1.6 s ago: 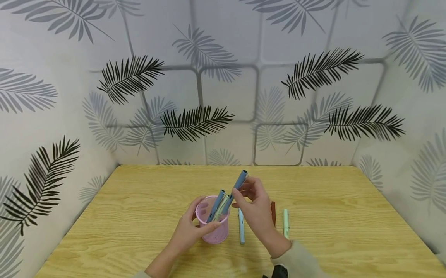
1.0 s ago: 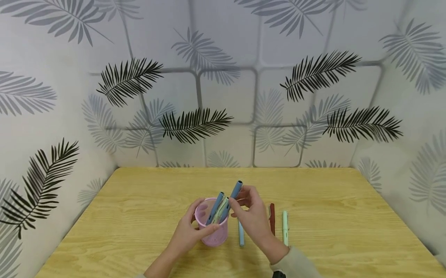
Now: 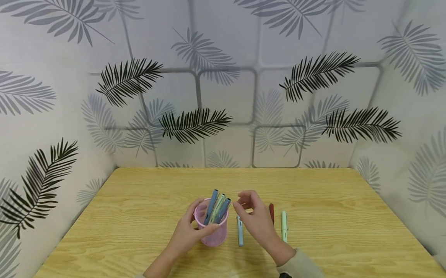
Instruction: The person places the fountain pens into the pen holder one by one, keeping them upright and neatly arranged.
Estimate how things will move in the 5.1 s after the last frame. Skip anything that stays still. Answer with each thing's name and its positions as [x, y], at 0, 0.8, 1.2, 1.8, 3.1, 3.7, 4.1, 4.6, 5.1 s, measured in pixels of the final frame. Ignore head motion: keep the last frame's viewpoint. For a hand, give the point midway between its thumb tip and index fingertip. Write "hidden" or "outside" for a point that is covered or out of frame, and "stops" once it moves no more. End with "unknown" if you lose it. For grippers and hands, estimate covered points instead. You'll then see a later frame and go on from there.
right hand: [236, 195] [244, 196] [250, 195] [260, 197] [277, 206] [280, 210] [280, 213] stops

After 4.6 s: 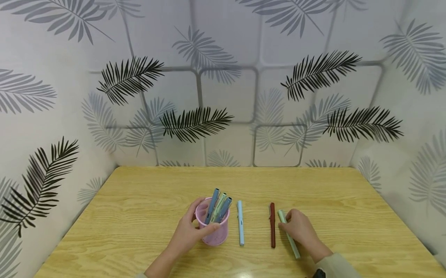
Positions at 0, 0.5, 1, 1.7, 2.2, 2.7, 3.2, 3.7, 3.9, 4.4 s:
pale green fountain pen: [289, 234] [292, 234] [293, 227] [287, 219] [283, 210] [278, 203] [269, 201] [258, 196] [252, 195] [241, 195]
right hand: [280, 216] [281, 214] [282, 206] [279, 198] [277, 192] [274, 189] [267, 188] [258, 185] [254, 184] [244, 183]

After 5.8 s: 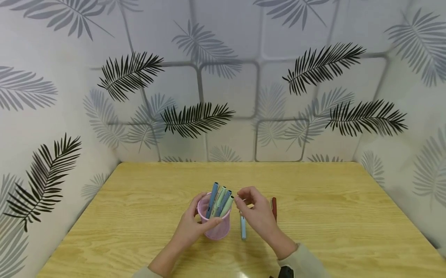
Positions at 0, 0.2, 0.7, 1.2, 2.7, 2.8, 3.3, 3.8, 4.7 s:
dark red fountain pen: [275, 209] [275, 209] [275, 209] [275, 209] [275, 209] [275, 209] [273, 220] [274, 220] [277, 217]
right hand: [236, 192] [237, 193] [242, 192] [247, 193] [268, 197] [269, 198] [271, 201] [269, 204] [269, 204]

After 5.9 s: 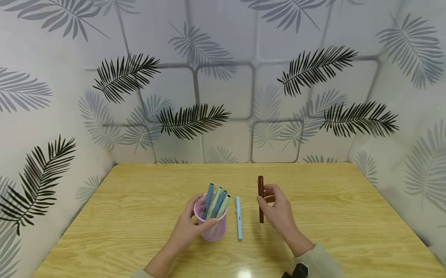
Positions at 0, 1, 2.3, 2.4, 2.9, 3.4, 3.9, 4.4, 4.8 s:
dark red fountain pen: [261, 199] [238, 188] [224, 208] stops
right hand: [258, 188] [238, 181] [226, 200] [227, 200] [230, 202] [235, 201] stops

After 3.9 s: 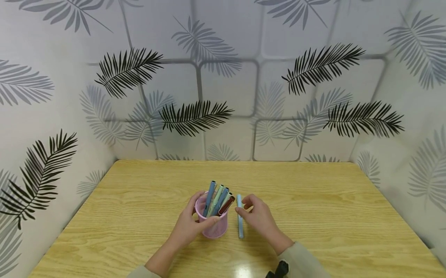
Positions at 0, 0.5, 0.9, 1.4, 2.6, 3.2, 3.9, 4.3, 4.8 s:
light blue fountain pen: [240, 216] [240, 216] [240, 216] [241, 217] [243, 201] [245, 183] [240, 174] [232, 182] [215, 203]
right hand: [239, 200] [239, 201] [238, 203] [238, 204] [240, 187] [245, 172] [242, 165] [234, 171] [230, 179]

